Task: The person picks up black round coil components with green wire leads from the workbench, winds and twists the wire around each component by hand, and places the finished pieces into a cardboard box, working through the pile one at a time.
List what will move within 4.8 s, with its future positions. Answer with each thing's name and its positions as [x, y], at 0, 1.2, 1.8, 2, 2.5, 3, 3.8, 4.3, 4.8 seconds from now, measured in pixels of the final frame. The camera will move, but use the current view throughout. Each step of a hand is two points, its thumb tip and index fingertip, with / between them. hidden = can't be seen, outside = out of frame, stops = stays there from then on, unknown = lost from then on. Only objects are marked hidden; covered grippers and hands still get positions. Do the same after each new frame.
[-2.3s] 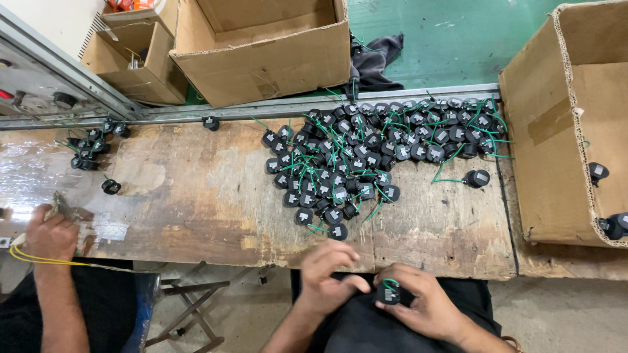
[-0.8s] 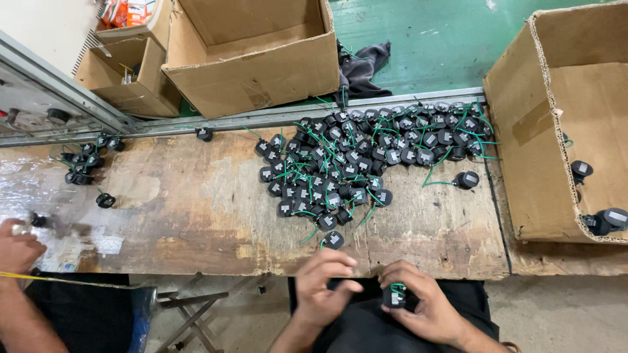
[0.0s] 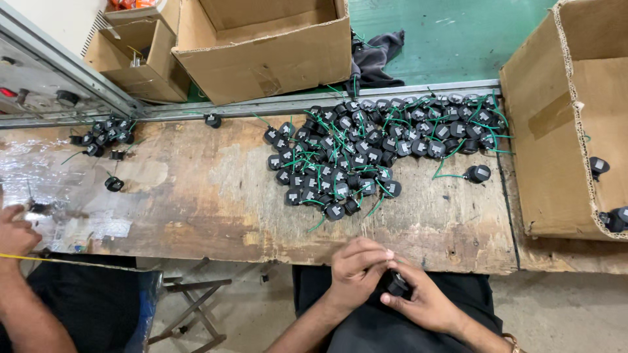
black coil with green wire: [391, 281] [414, 274] hidden hidden hidden hidden hidden hidden hidden
black coil with green wire: [398, 285] [439, 280] [415, 280] [422, 282] [426, 288] [437, 266] [442, 276] [450, 264] [441, 271]
black coil with green wire: [292, 197] [292, 197] [394, 273] [401, 273] [402, 277] [420, 245] [426, 261] [442, 243] [432, 250]
black coil with green wire: [335, 211] [335, 211] [335, 211] [335, 211] [352, 231] [370, 252] [399, 272] [413, 247] [406, 252]
black coil with green wire: hidden hidden hidden hidden hidden [335, 211] [348, 222] [357, 230] [398, 271]
left hand: [388, 262]/[385, 257] [301, 217]/[301, 203] [388, 252]/[389, 247] [392, 271]/[392, 261] [345, 206]/[338, 192] [371, 232]/[373, 222] [358, 228]/[346, 221] [359, 237]/[353, 229] [392, 270]/[389, 260]
right hand: [382, 298]/[381, 263] [407, 287]/[420, 277] [389, 287]/[391, 253] [392, 289]/[393, 269] [394, 294]/[390, 270] [421, 273]/[410, 237] [413, 280]/[412, 251] [429, 266]/[428, 234] [411, 276]/[418, 243]

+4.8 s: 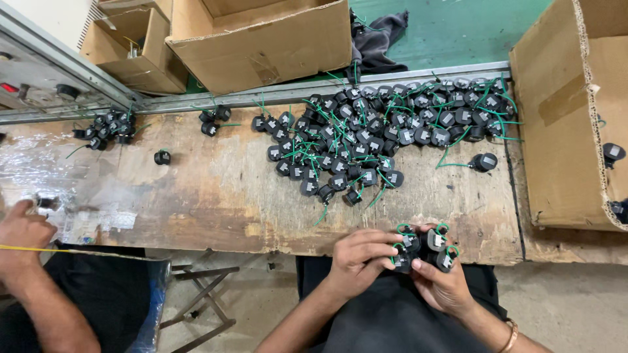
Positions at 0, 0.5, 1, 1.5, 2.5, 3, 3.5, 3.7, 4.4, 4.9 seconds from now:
black coil with green wire: [444, 261] [453, 259] [438, 260] [419, 268] [483, 272] hidden hidden hidden hidden hidden
black coil with green wire: [436, 240] [446, 240] [422, 241] hidden hidden hidden hidden hidden hidden hidden
black coil with green wire: [409, 241] [419, 245] [398, 248] hidden hidden hidden hidden hidden hidden hidden
black coil with green wire: [400, 261] [415, 267] [396, 268] hidden hidden hidden hidden hidden hidden hidden
black coil with green wire: [326, 193] [326, 193] [314, 220] [394, 265] [449, 261] hidden hidden hidden hidden hidden
black coil with green wire: hidden hidden hidden hidden [278, 194] [285, 199] [324, 238] [400, 265] [402, 269] [412, 266]
black coil with green wire: [309, 186] [309, 186] [309, 186] [309, 186] [309, 186] [309, 186] [309, 186] [309, 186] [309, 186] [307, 213]
left hand: [394, 261]/[391, 251] [325, 230]/[316, 218] [312, 219]/[313, 215] [386, 236]/[394, 232] [321, 223]/[313, 214] [292, 204]/[284, 189] [321, 234]/[320, 226] [390, 254]/[394, 249] [383, 250]/[373, 242] [319, 207]/[310, 201]
right hand: [415, 266]/[422, 232] [432, 263]/[430, 229] [414, 263]/[410, 225] [402, 277]/[394, 231] [450, 277]/[463, 226] unknown

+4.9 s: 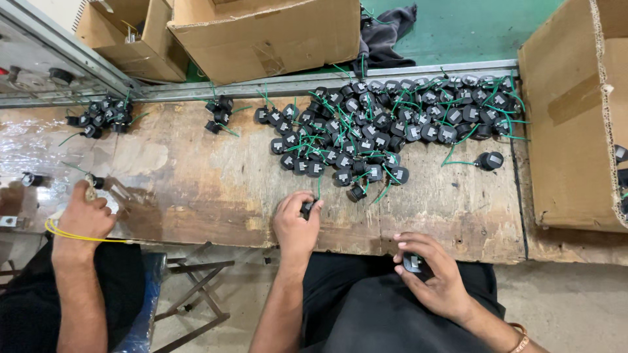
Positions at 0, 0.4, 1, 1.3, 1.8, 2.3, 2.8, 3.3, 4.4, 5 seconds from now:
black coil with green wire: [308, 208] [397, 265] [395, 264] [406, 262] [403, 254] hidden hidden hidden hidden hidden
black coil with green wire: [341, 177] [341, 177] [341, 177] [353, 204] [374, 251] [399, 258] [421, 272] [424, 260] [420, 280] [444, 252]
black coil with green wire: [356, 193] [356, 193] [356, 193] [356, 193] [356, 193] [356, 193] [356, 191] [406, 256] [396, 270] [430, 234]
black coil with green wire: hidden hidden hidden hidden [358, 169] [358, 169] [358, 169] [358, 169] [358, 169] [377, 235]
left hand: [320, 203]/[311, 196] [403, 250]/[402, 232] [401, 256]/[386, 247] [358, 196]/[360, 180] [366, 234]/[366, 224] [396, 263]/[384, 254] [359, 206]/[360, 189] [401, 266]/[403, 256] [375, 212]/[372, 203] [371, 222]/[370, 216]
right hand: [399, 269]/[401, 248] [387, 274]/[391, 236] [389, 271]/[392, 255] [391, 270]/[392, 250] [388, 278]/[386, 244] [388, 269]/[393, 249] [391, 282]/[408, 268] [404, 268]/[394, 238] [392, 283]/[393, 259] [426, 256]/[417, 224]

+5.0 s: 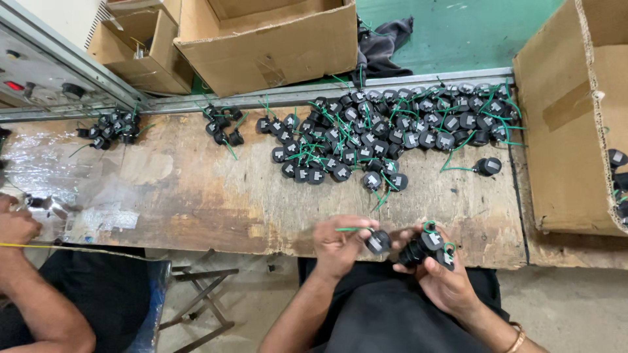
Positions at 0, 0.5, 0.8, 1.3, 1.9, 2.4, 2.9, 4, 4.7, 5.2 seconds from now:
black coil with green wire: [446, 258] [443, 267] [436, 277] [456, 260] [449, 260] [456, 261] [434, 258] hidden hidden hidden
black coil with green wire: [431, 240] [430, 250] [421, 257] [444, 240] [441, 241] [442, 245] [418, 232] hidden hidden hidden
black coil with green wire: [378, 241] [406, 255] [397, 264] [419, 244] [416, 237] [417, 247] [397, 240] hidden hidden hidden
black coil with green wire: [371, 180] [371, 180] [371, 180] [347, 199] [409, 255] [416, 269] [392, 260] hidden hidden hidden
black coil with green wire: [397, 181] [397, 181] [397, 181] [397, 181] [397, 181] [397, 181] [369, 216] [415, 240] hidden hidden
bunch of black coils: hidden hidden hidden hidden hidden hidden hidden [431, 246] [431, 247] [560, 241]
left hand: [372, 228]/[371, 223] [394, 260]/[396, 250] [392, 244]/[382, 238] [347, 194]/[350, 186] [400, 252]/[394, 244] [387, 212]/[376, 199] [356, 228]/[357, 225] [421, 246]/[411, 234] [431, 254]/[424, 236] [365, 208]/[362, 188]
right hand: [429, 262]/[418, 230] [413, 269]/[417, 241] [404, 277]/[409, 248] [434, 260]/[433, 228] [419, 264]/[429, 233] [431, 263]/[428, 231] [419, 261]/[413, 218] [415, 258]/[441, 220] [412, 258]/[434, 220] [539, 262]/[575, 212]

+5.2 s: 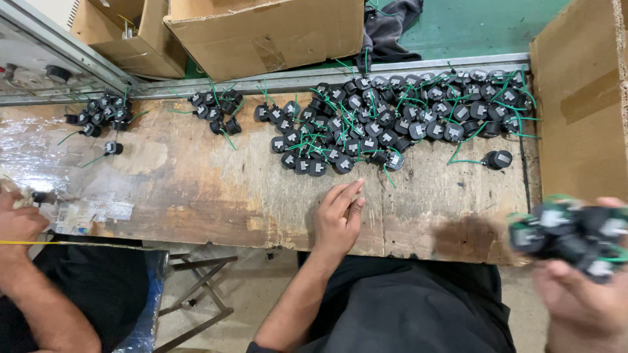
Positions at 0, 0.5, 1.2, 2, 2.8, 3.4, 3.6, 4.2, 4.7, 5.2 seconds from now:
black coil with green wire: [392, 161] [390, 169] [404, 261] [418, 267] hidden hidden hidden hidden hidden hidden
black coil with green wire: [343, 164] [343, 164] [343, 164] [342, 164] [414, 260] [422, 260] [417, 260] hidden hidden hidden
black coil with green wire: [352, 147] [352, 147] [352, 147] [352, 147] [352, 147] [352, 147] [354, 151] [415, 256] [412, 263] [432, 273]
left hand: [367, 200]/[365, 180] [378, 185]/[382, 173] [403, 242]/[409, 235] [364, 177]/[360, 158] [407, 263]/[405, 249] [379, 178]/[377, 162] [362, 163]/[363, 154] [412, 240]/[419, 236] [415, 244]/[403, 237] [389, 172]/[373, 160]
right hand: [545, 259]/[586, 208] [594, 197]/[621, 171] [398, 274]/[396, 261] [406, 268]/[402, 253] [406, 270]/[410, 246] [406, 265]/[411, 247] [405, 268]/[403, 244] [405, 268]/[409, 245] [401, 274]/[410, 252] [401, 280]/[419, 268]

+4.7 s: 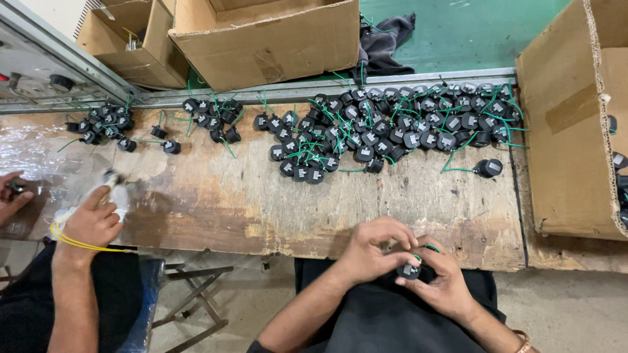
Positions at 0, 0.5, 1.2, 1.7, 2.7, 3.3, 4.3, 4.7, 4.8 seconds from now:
black coil with green wire: [408, 270] [428, 280] [447, 269] [435, 277] [468, 259] [454, 261] hidden hidden hidden
black coil with green wire: [374, 166] [375, 171] [422, 258] [414, 265] [448, 243] [439, 244] hidden hidden hidden
black coil with green wire: [364, 154] [364, 154] [364, 154] [364, 154] [358, 194] [415, 254] hidden hidden hidden
black coil with green wire: [287, 169] [287, 169] [287, 169] [287, 169] [287, 169] [287, 169] [294, 191] [297, 200] [301, 203]
black coil with green wire: [300, 174] [300, 174] [300, 174] [300, 174] [300, 174] [300, 174] [300, 174] [308, 195] [319, 203]
left hand: [411, 251]/[399, 244] [385, 181]/[369, 169] [396, 247]/[401, 235] [404, 266]/[402, 256] [365, 188]/[360, 176] [405, 254]/[404, 245] [308, 188]/[291, 162] [316, 200]/[300, 192] [320, 202]/[300, 192]
right hand: [398, 282]/[406, 259] [398, 288]/[415, 275] [420, 271]/[410, 249] [404, 279]/[410, 257] [456, 255]/[441, 230] [428, 260]/[427, 236] [577, 233]/[592, 223] [581, 230]/[594, 225] [562, 234]/[578, 231]

